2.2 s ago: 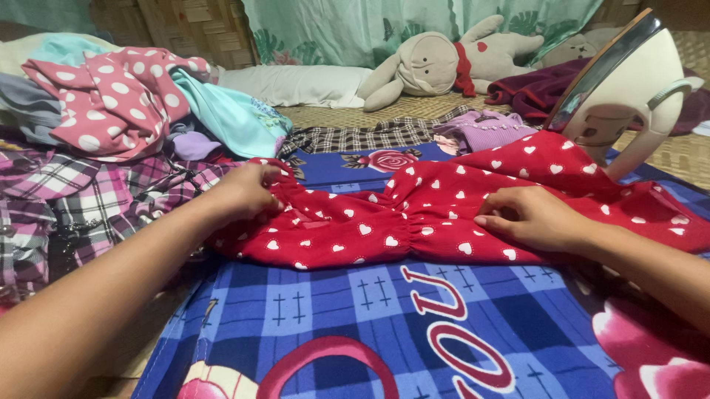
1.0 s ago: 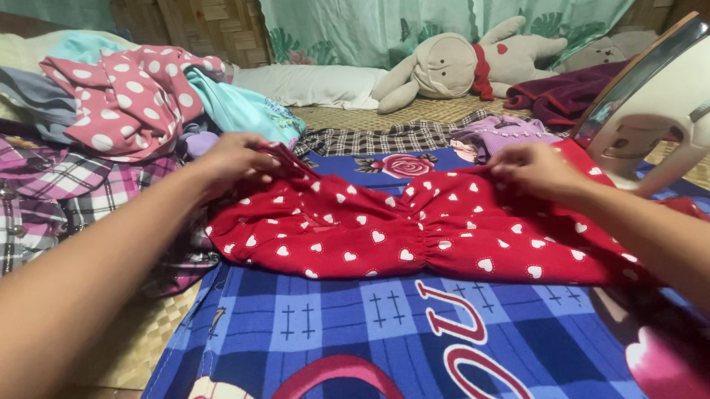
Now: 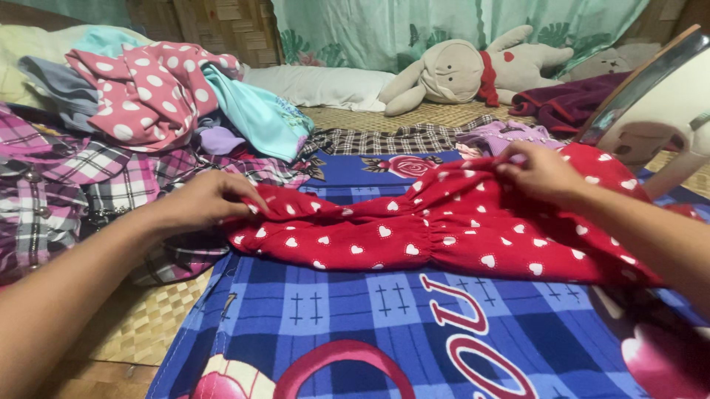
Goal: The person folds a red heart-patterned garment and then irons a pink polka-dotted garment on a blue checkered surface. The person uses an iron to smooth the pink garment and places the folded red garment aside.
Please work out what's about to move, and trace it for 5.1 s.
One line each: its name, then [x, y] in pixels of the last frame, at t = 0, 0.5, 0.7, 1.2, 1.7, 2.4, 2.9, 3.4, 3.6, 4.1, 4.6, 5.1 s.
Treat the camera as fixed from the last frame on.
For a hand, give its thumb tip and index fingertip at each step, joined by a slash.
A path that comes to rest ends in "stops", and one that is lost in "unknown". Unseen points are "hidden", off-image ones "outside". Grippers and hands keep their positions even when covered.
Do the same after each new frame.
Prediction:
red heart-patterned garment: [435, 224] [452, 226] [459, 226] [462, 229] [477, 236] [471, 233] [490, 234] [493, 245] [496, 244] [482, 239] [486, 243] [458, 233]
left hand: [250, 215]/[264, 212] [354, 188]/[321, 180] [442, 203]/[429, 180] [437, 191]/[441, 175] [462, 234]/[466, 215] [466, 227]/[470, 215] [493, 248]/[476, 248] [486, 278]/[482, 270] [485, 254]/[481, 258] [486, 219]/[478, 231] [480, 234]/[472, 222] [563, 276]/[565, 246]
right hand: [502, 172]/[502, 165] [534, 200]/[524, 181] [525, 200]/[526, 182] [629, 189]/[604, 173] [705, 217]/[687, 201] outside/[702, 198] outside outside/[706, 268] outside outside [678, 245]/[708, 238] [652, 225]/[680, 200]

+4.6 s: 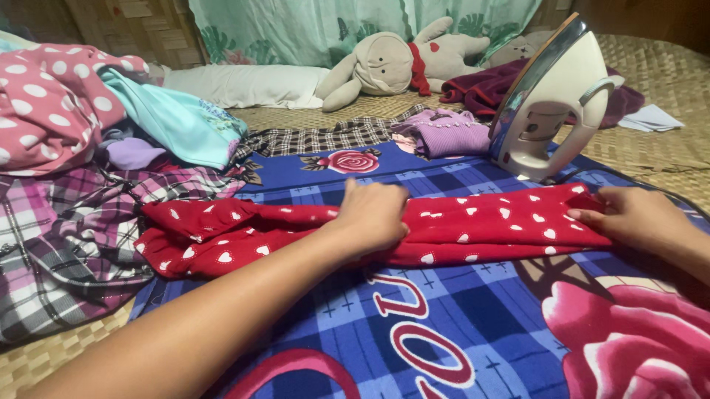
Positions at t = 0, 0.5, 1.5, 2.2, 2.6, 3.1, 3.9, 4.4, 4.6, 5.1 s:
red heart-patterned garment: [416, 233] [388, 227] [393, 235] [390, 234] [390, 233] [394, 218] [390, 228] [345, 226] [332, 226] [323, 226]
left hand: [404, 226]/[396, 215] [478, 257]/[481, 228] [285, 238]/[291, 215] [247, 256]/[258, 229] [294, 215]/[274, 217] [431, 264]/[430, 238] [484, 259]/[491, 231] [412, 153]/[443, 189] [439, 191]/[452, 197] [395, 185]/[395, 169]
right hand: [575, 214]/[598, 205] [551, 199]/[571, 175] [503, 226]/[494, 201] [520, 223]/[513, 199] [526, 235]/[510, 210] [540, 212]/[556, 192] [567, 216]/[605, 220] [456, 211]/[458, 165] [434, 229]/[430, 207] [433, 218]/[427, 187]

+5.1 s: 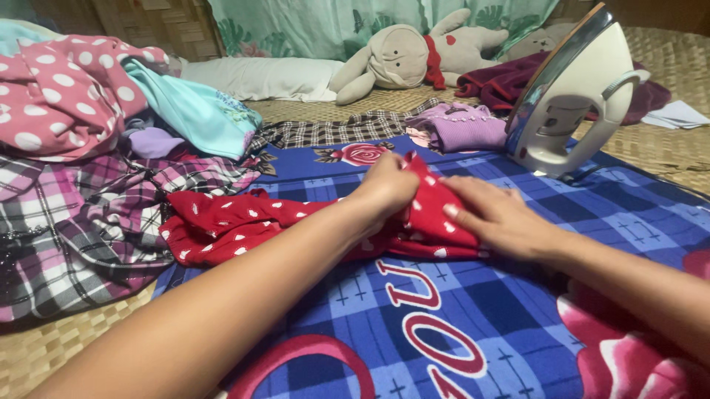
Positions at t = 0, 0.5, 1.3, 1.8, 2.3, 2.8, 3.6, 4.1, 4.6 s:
red heart-patterned garment: [338, 218] [323, 221] [324, 221] [344, 233] [323, 236] [336, 231] [349, 215] [293, 225] [277, 223]
left hand: [412, 180]/[411, 164] [398, 212]/[387, 178] [408, 196]/[369, 192] [387, 173]/[379, 178] [429, 245]/[408, 208] [427, 243]/[403, 203] [301, 127]/[330, 166] [257, 180]/[279, 181] [240, 200]/[240, 206]
right hand: [450, 213]/[443, 182] [431, 240]/[413, 209] [452, 213]/[446, 191] [397, 240]/[396, 191] [433, 222]/[428, 202] [462, 201]/[462, 212] [341, 158]/[341, 156] [286, 220]/[294, 170] [279, 257]/[270, 214]

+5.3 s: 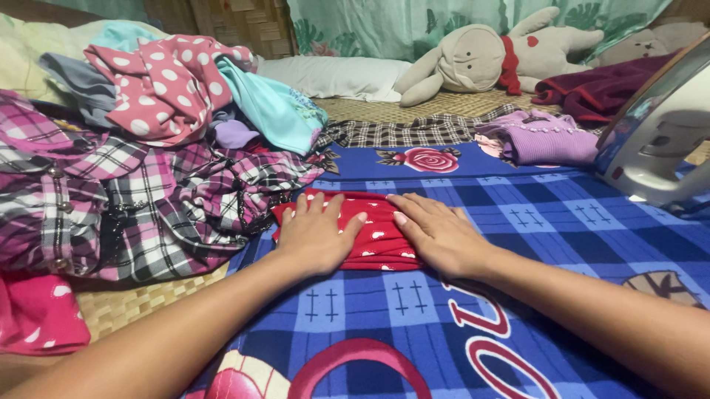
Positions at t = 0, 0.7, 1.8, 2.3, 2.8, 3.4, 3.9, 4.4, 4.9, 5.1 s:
red heart-patterned garment: [372, 231] [375, 225] [381, 220] [385, 228] [386, 229] [388, 230] [381, 226] [385, 227] stops
left hand: [361, 218]/[338, 196] [347, 181]/[349, 212] [350, 194]/[318, 169] [363, 211]/[349, 208] [350, 181]/[353, 170] [354, 178]/[357, 158] [320, 184]/[313, 180] [322, 139]/[330, 149] [334, 156]/[344, 165] [351, 169]/[358, 175]
right hand: [403, 220]/[395, 197] [394, 189]/[384, 198] [387, 225]/[377, 212] [388, 216]/[389, 207] [367, 182]/[369, 185] [368, 171]/[368, 148] [395, 188]/[397, 172] [390, 172]/[387, 181] [395, 159]/[392, 168] [395, 149]/[384, 157]

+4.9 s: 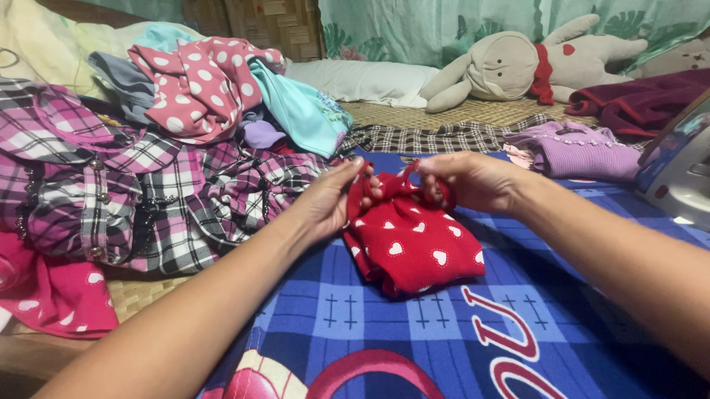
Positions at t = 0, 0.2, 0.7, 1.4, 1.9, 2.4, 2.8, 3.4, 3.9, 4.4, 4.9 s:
left hand: [358, 159]/[367, 169] [374, 173]/[381, 179] [377, 169]/[388, 173] [390, 174]/[387, 161] [374, 171]/[373, 169] [369, 170]/[371, 172] [372, 174]/[372, 173] [374, 179]/[373, 170] [361, 155]/[368, 162] [375, 180]/[380, 177] [375, 185]/[377, 177]
right hand: [421, 164]/[417, 174] [421, 154]/[409, 162] [404, 160]/[397, 166] [394, 164]/[388, 172] [393, 157]/[382, 150] [390, 179]/[380, 181] [396, 187]/[386, 179] [390, 188]/[383, 183] [382, 175]/[393, 170] [389, 187]/[398, 177] [408, 176]/[402, 174]

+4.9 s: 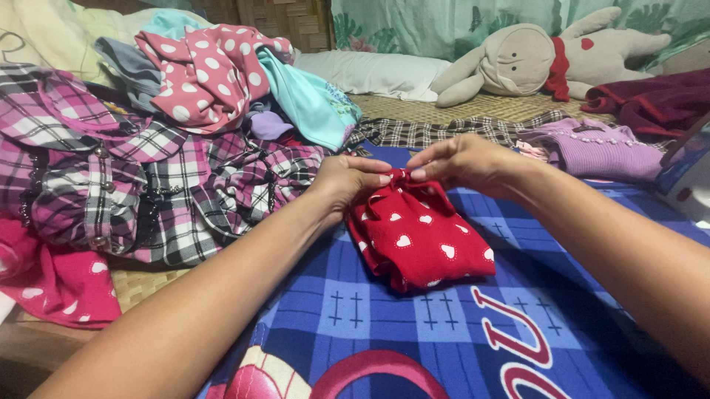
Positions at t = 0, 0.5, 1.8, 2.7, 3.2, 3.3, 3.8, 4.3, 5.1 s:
red heart-patterned garment: [416, 233] [420, 234] [416, 230] [422, 229] [414, 229] [417, 231] [411, 233] [417, 231] [473, 132]
left hand: [386, 179]/[389, 171] [384, 177]/[388, 168] [375, 178]/[372, 171] [376, 192]/[376, 185] [358, 203]/[339, 219] [368, 201]/[356, 214] [374, 202]/[378, 208] [388, 200]/[398, 204] [432, 134]/[434, 145]
right hand: [421, 171]/[414, 169] [409, 177]/[411, 178] [417, 176]/[413, 174] [431, 181]/[436, 175] [423, 208]/[439, 193] [417, 219]/[431, 217] [397, 232]/[412, 225] [419, 190]/[402, 206] [478, 136]/[474, 117]

